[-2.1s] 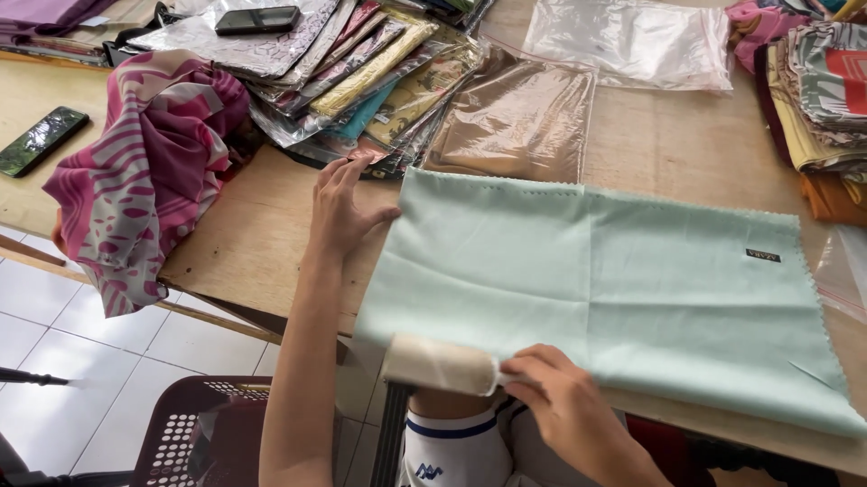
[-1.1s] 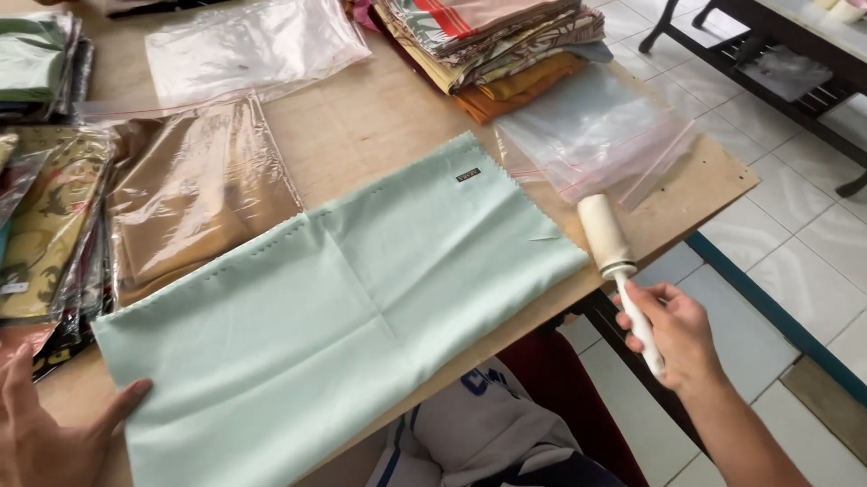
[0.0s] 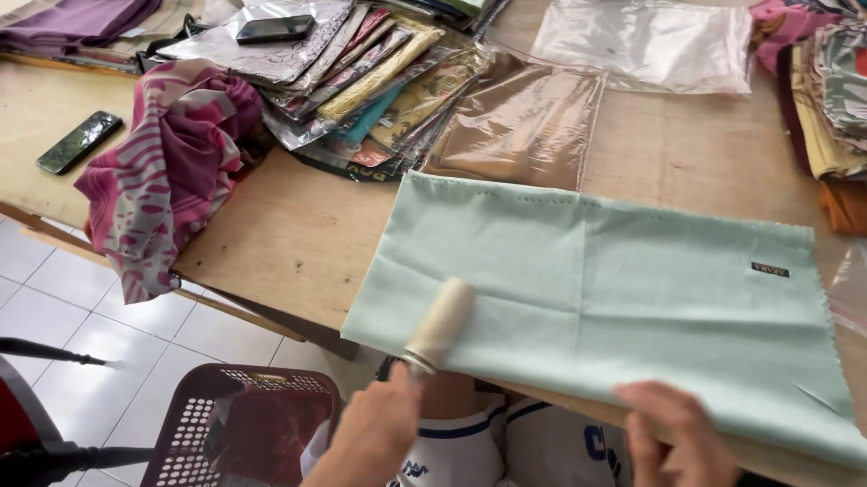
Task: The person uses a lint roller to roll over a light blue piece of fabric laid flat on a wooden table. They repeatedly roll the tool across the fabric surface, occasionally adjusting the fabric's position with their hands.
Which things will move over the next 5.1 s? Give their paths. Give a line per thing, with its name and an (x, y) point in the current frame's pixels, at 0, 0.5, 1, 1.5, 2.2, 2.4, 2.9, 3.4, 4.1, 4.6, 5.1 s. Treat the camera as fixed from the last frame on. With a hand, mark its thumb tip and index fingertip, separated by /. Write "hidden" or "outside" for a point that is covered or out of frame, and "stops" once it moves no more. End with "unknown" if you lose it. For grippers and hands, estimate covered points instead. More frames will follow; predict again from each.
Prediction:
white lint roller: (435, 338) (388, 283) (399, 250) (538, 245) (433, 212) (611, 288) (566, 250) (600, 241) (636, 290) outside (844, 404)
left hand: (415, 384)/(404, 395) (373, 344)/(364, 347) (381, 302)/(373, 296) (512, 285)/(502, 285) (425, 254)/(418, 274) (573, 326)/(569, 345) (570, 289)/(583, 316) (542, 245)/(535, 214) (539, 239)/(531, 204) stops
right hand: (641, 408)/(621, 391) (629, 365)/(660, 316) (633, 359)/(668, 316) (632, 359)/(666, 315) (663, 368)/(668, 340) (705, 374)/(726, 322) (573, 353)/(558, 353) (583, 318)/(610, 342) (640, 378)/(663, 413) (824, 444)/outside outside

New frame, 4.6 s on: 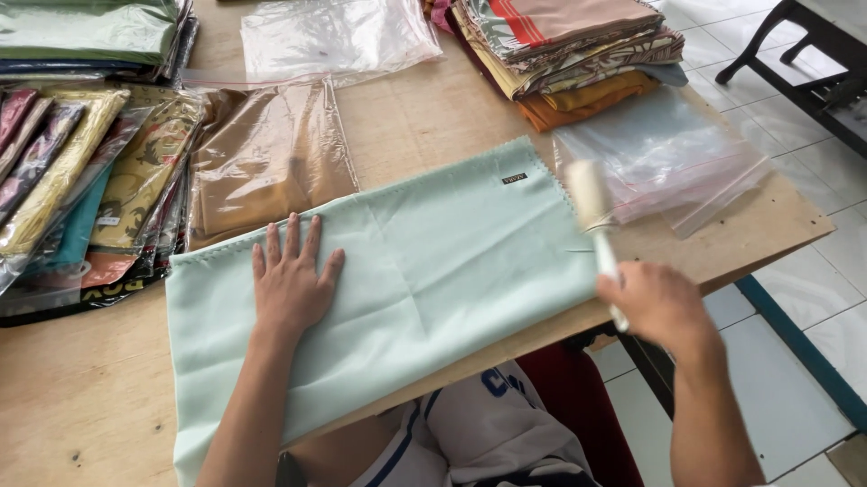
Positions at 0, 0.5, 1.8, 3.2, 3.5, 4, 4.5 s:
white lint roller: (591, 210) (596, 246) (430, 359) (332, 343) (159, 420) (293, 329) (327, 260)
left hand: (340, 252)/(316, 218) (338, 253)/(315, 220) (485, 437)/(478, 471) (356, 415)/(344, 436) (219, 475)/outside (318, 426)/(299, 404) (327, 343)/(337, 351)
right hand: (601, 280)/(614, 310) (613, 314)/(622, 345) (473, 432)/(471, 479) (528, 268)/(553, 227) stops

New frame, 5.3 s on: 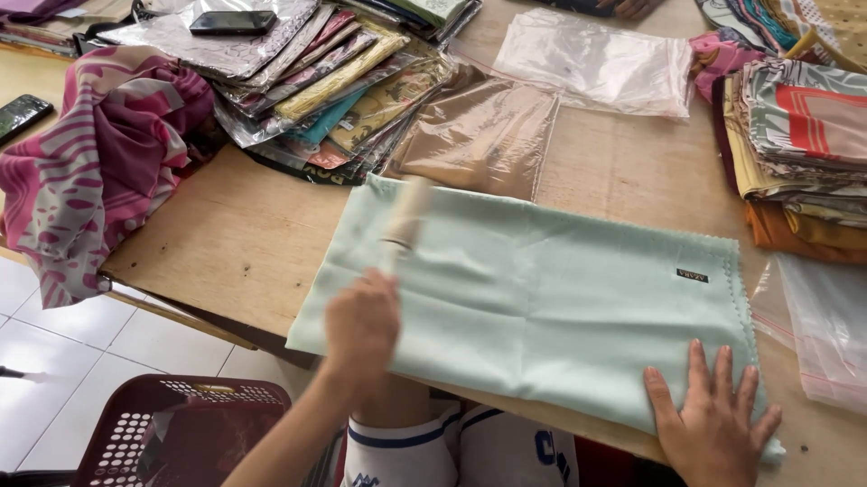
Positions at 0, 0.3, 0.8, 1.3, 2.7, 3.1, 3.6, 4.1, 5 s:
white lint roller: (402, 223) (431, 243) (401, 209) (399, 225) (409, 210) (427, 241) (484, 187) (502, 215) (580, 204)
left hand: (393, 279)/(375, 292) (411, 288)/(397, 300) (377, 283)/(373, 307) (401, 296)/(425, 310) (368, 339)/(362, 299) (369, 339)/(364, 300) (367, 340)/(363, 299) (368, 340)/(366, 299) (361, 338)/(363, 298)
right hand: (651, 367)/(699, 342) (653, 367)/(699, 342) (573, 323)/(578, 276) (406, 280)/(391, 286) (451, 226)/(445, 210) (474, 253)/(464, 233) (518, 218)/(517, 197) (541, 246)/(538, 221) (615, 245)/(616, 223)

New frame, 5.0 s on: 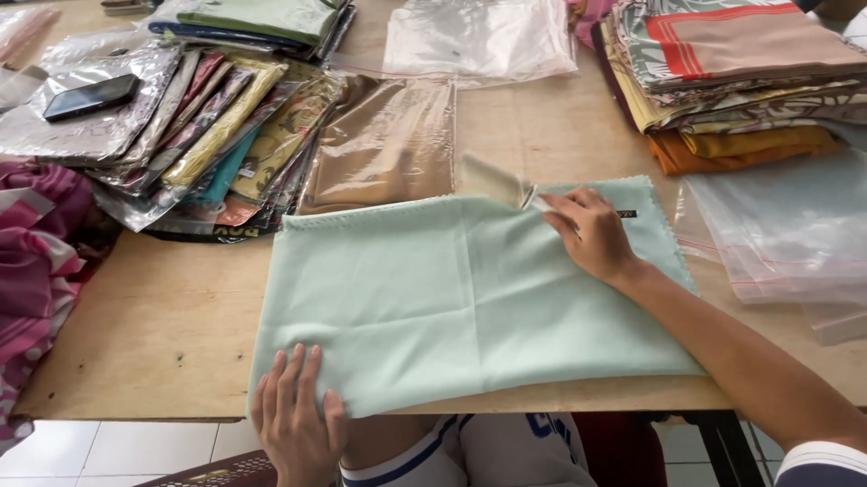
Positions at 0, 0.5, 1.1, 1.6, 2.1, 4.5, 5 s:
white lint roller: (504, 187) (535, 174) (601, 178) (613, 196) (646, 196) stops
left hand: (326, 392)/(317, 351) (325, 392)/(316, 349) (528, 418)/(549, 364) (499, 403)/(544, 375) (495, 408)/(544, 377) unknown
right hand: (548, 216)/(542, 195) (580, 210)/(577, 191) (650, 216)/(648, 195) (686, 223)/(675, 202) (709, 218)/(704, 202) (718, 219)/(709, 203) (716, 221)/(706, 206)

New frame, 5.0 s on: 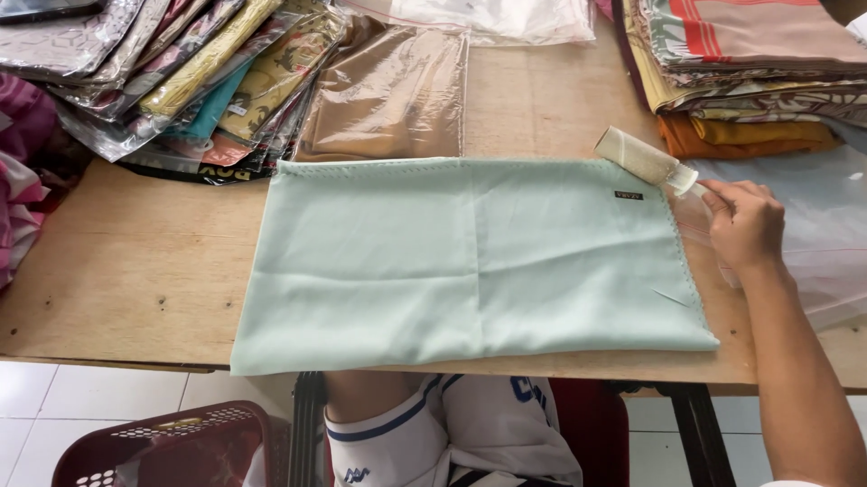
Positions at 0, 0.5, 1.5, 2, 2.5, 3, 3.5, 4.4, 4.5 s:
white lint roller: (648, 162) (640, 150) (339, 292) (408, 265) (485, 259) (536, 260) (580, 228) (676, 278) (686, 267)
right hand: (711, 195)/(704, 180) (704, 184)/(698, 167) (425, 295)/(395, 289) (479, 282)/(456, 275) (552, 276)/(533, 268) (602, 283)/(585, 263) (642, 239)/(630, 220) (751, 298)/(737, 276) (767, 291)/(752, 271)

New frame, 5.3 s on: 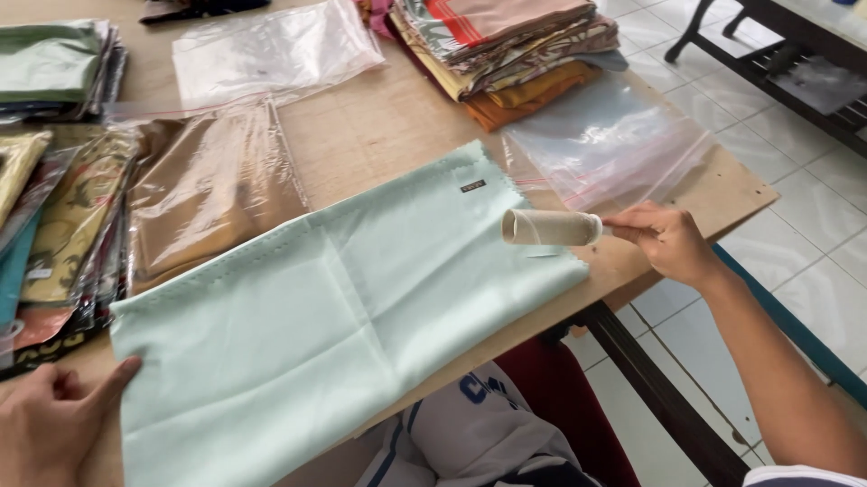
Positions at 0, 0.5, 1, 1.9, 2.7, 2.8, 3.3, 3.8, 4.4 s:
white lint roller: (559, 229) (565, 254) (539, 287) (479, 317) (485, 293) (473, 332) (407, 367) (241, 428) (176, 282)
left hand: (129, 363)/(74, 403) (129, 363)/(72, 401) (131, 362)/(70, 400) (451, 384)/(429, 295) (204, 330)/(198, 300) (205, 329)/(198, 299) (197, 328)/(184, 302) outside (279, 479)/(259, 463)
right hand: (615, 235)/(600, 218) (632, 264)/(613, 244) (615, 297)/(602, 276) (537, 301)/(516, 291) (535, 264)/(519, 270) (517, 293)/(501, 304) (452, 321)/(436, 330) (310, 392)/(294, 385) (240, 273)/(238, 268)

